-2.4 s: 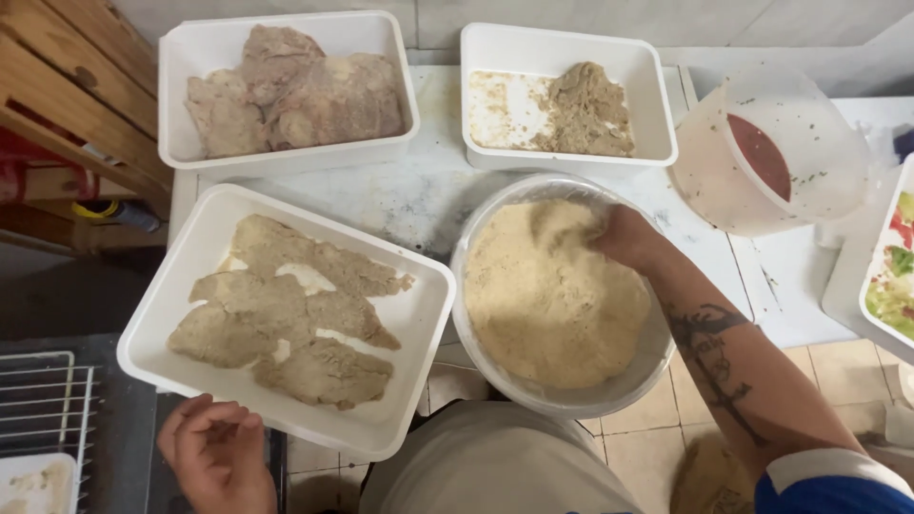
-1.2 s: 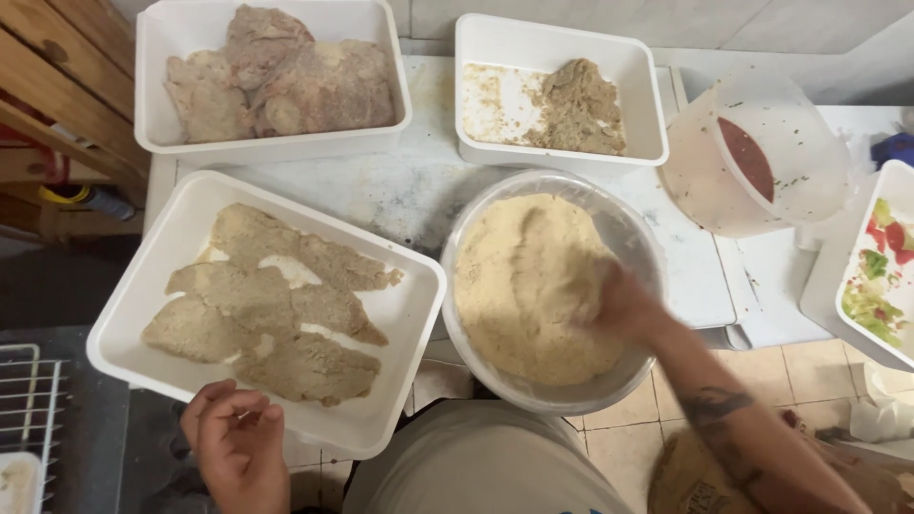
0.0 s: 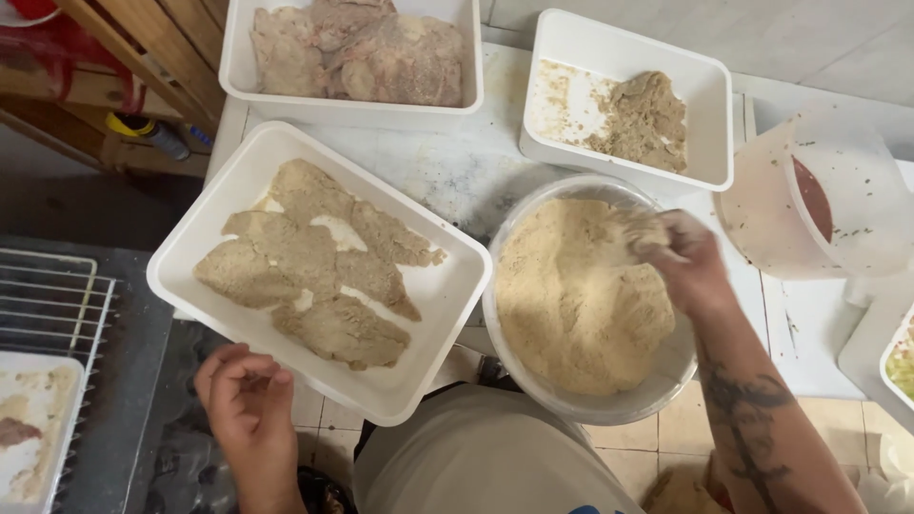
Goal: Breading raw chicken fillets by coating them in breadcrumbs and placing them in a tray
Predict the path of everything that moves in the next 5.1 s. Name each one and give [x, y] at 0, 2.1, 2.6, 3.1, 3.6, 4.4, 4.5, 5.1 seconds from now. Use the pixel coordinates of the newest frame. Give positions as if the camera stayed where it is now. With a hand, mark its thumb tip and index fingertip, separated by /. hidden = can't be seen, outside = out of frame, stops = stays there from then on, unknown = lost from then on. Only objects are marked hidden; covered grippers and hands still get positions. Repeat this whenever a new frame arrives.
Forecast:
breaded oval chicken fillet: [628, 237] [375, 293] stops
breaded wide chicken fillet: hidden [636, 125] [638, 117] [656, 112] [623, 246] [621, 289] [621, 289] [629, 266]
right hand: [638, 244]/[638, 234] [613, 147]/[638, 135] [613, 119]/[619, 125] [671, 115]/[659, 104] [656, 246]/[644, 230] [552, 357]/[587, 334] [554, 358]/[584, 338] [647, 272]/[640, 267]

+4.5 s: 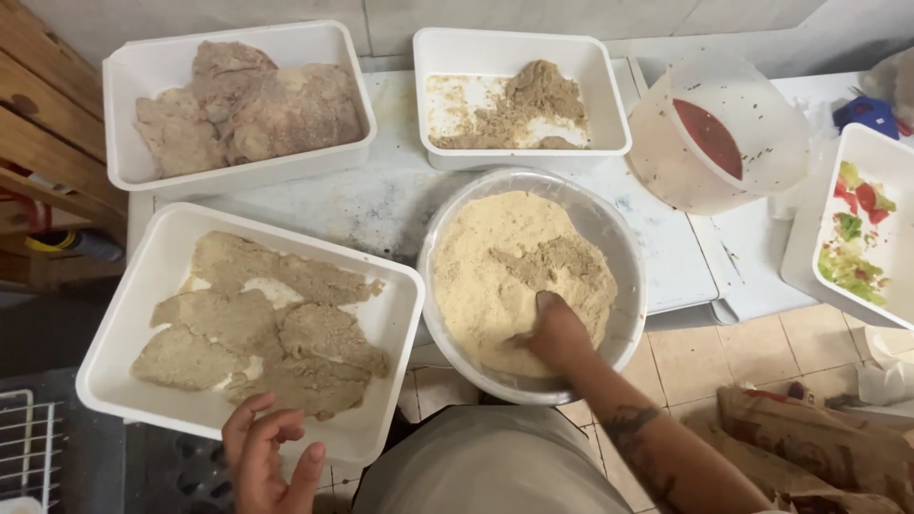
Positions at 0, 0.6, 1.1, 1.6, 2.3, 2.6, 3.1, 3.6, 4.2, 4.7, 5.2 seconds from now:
breaded wide chicken fillet: [554, 263] [554, 239] [566, 252] [530, 241] [554, 247] [530, 259] [585, 234] [568, 237] [531, 267] [536, 255] [550, 237]
left hand: [316, 443]/[302, 415] [303, 445]/[291, 417] [313, 424]/[303, 401] [321, 414]/[310, 389] [321, 407]/[309, 382] [317, 414]/[306, 386] [311, 412]/[299, 387] [320, 408]/[311, 386] [311, 415]/[299, 392] [314, 415]/[302, 393] [308, 418]/[300, 406]
right hand: [511, 346]/[535, 318] [569, 241]/[562, 238] [457, 265]/[473, 228] [517, 234]/[526, 218] [521, 253]/[550, 251] [529, 268]/[527, 256] [624, 224]/[604, 203] [594, 218]/[583, 201] [547, 274]/[543, 260] [544, 268]/[532, 254] [574, 219]/[560, 222]

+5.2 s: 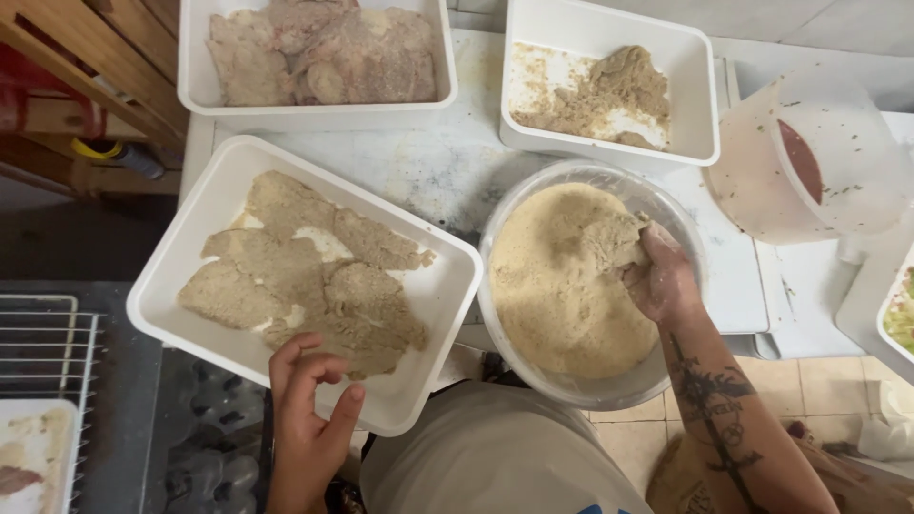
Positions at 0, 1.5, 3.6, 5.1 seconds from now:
breaded wide chicken fillet: [611, 243] [420, 303] [399, 310] [399, 310]
small breaded chicken strip: hidden hidden [656, 161] [625, 221]
left hand: [355, 386]/[346, 372] [281, 471]/[257, 511] [346, 410]/[329, 412] [366, 381]/[363, 379]
right hand: [645, 230]/[629, 230] [427, 314]/[408, 307] [606, 173]/[605, 168] [603, 240]/[611, 222]

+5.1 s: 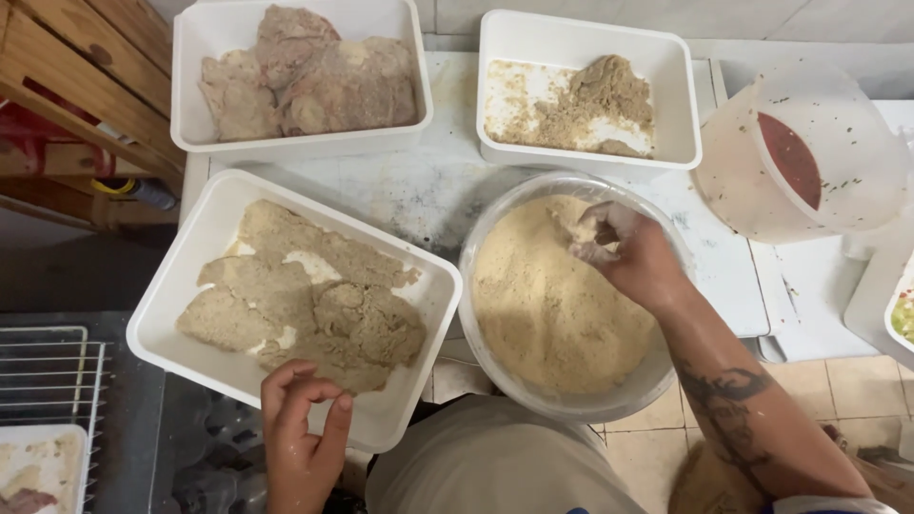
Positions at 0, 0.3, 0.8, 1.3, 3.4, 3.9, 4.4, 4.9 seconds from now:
small breaded chicken strip: [578, 233] [523, 266] [523, 266] [560, 257] [387, 269] stops
narrow breaded chicken fillet: hidden hidden hidden hidden [618, 148] [611, 135] [644, 134] [535, 256]
left hand: [341, 400]/[340, 397] [342, 401]/[342, 399] [334, 403]/[333, 398] [265, 440]/[261, 440] unknown
right hand: [573, 250]/[579, 232] [539, 341]/[562, 267] [554, 260]/[563, 230] [566, 264]/[558, 243] [598, 102]/[612, 83] [600, 170]/[619, 150] [641, 117]/[641, 132] [572, 282]/[555, 229]

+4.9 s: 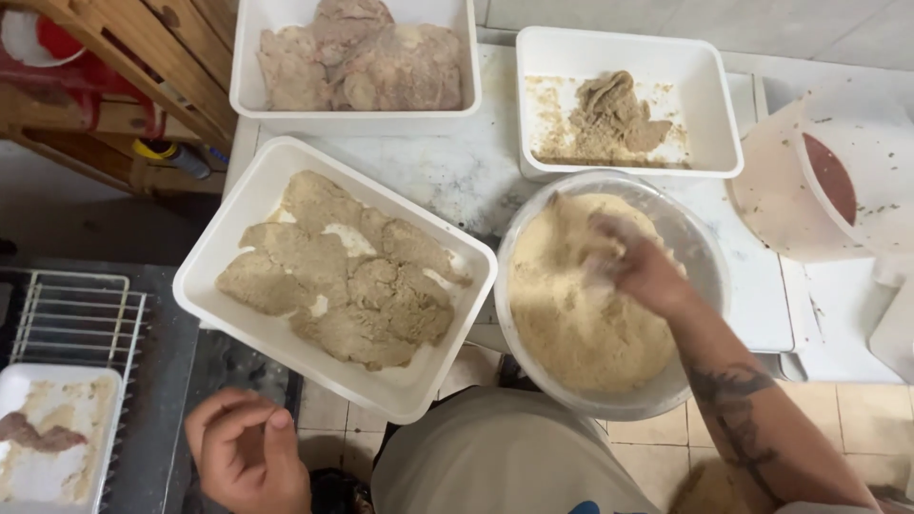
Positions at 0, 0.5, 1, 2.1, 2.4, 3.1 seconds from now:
narrow breaded chicken fillet: [574, 243] [568, 257] [568, 257] [568, 257] [591, 241] [623, 234]
left hand: [279, 408]/[278, 410] [289, 397]/[283, 397] [281, 395]/[278, 399] [330, 345]/[323, 345] [335, 349]/[329, 342] [309, 357]/[306, 353]
right hand: [606, 274]/[592, 221] [590, 336]/[605, 282] [601, 254]/[596, 237] [578, 297]/[586, 301] [571, 253]/[580, 241] [629, 256]/[643, 229]

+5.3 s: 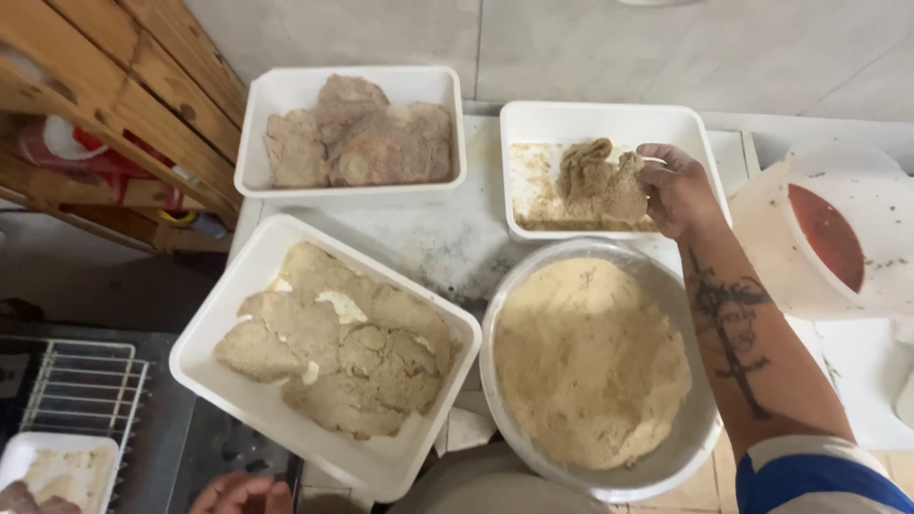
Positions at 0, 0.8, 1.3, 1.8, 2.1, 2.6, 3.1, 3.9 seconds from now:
small breaded chicken fillet: [626, 186] [551, 329] [550, 333] [541, 331] [541, 331] [544, 323] [591, 316] [463, 313]
left hand: [279, 483]/[270, 486] [296, 461]/[290, 458] [290, 457]/[285, 454] [297, 455]/[292, 449] [305, 449]/[302, 446] [290, 464]/[285, 457] [291, 464]/[286, 459] [261, 476]/[258, 472]
right hand: [636, 177]/[639, 158] [582, 324]/[605, 321] [554, 332]/[585, 314] [554, 383]/[573, 353] [556, 375]/[567, 390] [527, 354]/[540, 315] [589, 320]/[602, 338] [441, 329]/[431, 311]

